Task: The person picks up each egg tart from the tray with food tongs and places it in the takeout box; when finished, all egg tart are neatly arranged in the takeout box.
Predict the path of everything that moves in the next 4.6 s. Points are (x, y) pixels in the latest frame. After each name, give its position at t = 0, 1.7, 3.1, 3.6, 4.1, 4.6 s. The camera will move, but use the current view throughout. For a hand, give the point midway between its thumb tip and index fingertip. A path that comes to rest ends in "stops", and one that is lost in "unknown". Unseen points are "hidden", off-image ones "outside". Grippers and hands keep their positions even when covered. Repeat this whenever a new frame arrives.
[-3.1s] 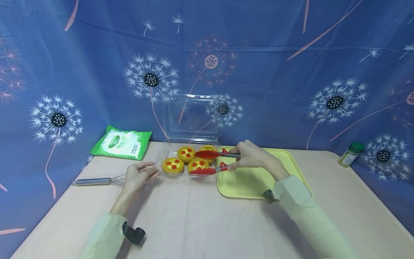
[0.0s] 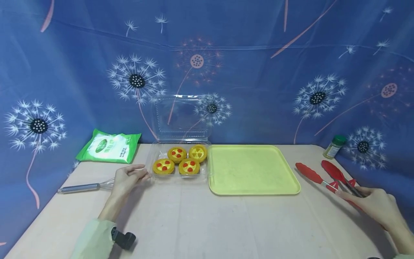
red and steel food tongs: (344, 191) (339, 198) stops
clear plastic takeout box with hinged lid: (180, 143) (180, 143) (181, 144) (181, 146) (180, 157) (180, 160)
left hand: (146, 169) (147, 168) (159, 140) stops
right hand: (358, 191) (336, 181) (212, 142) stops

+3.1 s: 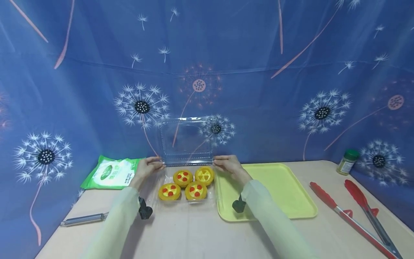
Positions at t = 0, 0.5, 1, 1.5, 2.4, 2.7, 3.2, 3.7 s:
clear plastic takeout box with hinged lid: (186, 164) (186, 166) (186, 178) stops
left hand: (164, 161) (163, 162) (160, 163) (161, 162) (156, 181) (155, 196) stops
right hand: (218, 160) (217, 160) (219, 161) (218, 161) (223, 179) (223, 193) stops

